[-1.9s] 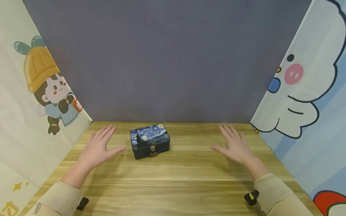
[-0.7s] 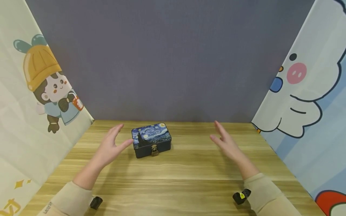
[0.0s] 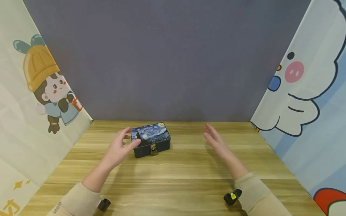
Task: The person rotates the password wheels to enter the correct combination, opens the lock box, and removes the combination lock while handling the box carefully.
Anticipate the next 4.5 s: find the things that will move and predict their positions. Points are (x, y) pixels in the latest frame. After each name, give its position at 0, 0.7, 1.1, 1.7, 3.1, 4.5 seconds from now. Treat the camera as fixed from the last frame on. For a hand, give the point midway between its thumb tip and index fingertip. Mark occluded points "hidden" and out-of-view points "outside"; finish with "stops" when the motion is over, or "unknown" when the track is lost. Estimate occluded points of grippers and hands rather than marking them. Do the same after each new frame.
left hand: (136, 134) (145, 141) (148, 143) (153, 151) (152, 156) (152, 159)
right hand: (208, 129) (190, 133) (179, 139) (171, 146) (162, 154) (159, 157)

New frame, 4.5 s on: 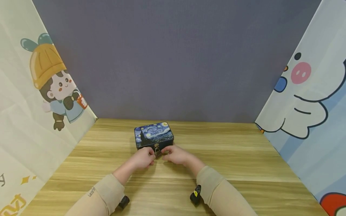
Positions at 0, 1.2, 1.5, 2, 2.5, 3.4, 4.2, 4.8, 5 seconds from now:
right hand: (162, 157) (164, 156) (165, 152) (166, 149) (166, 151) (163, 153) (163, 154) stops

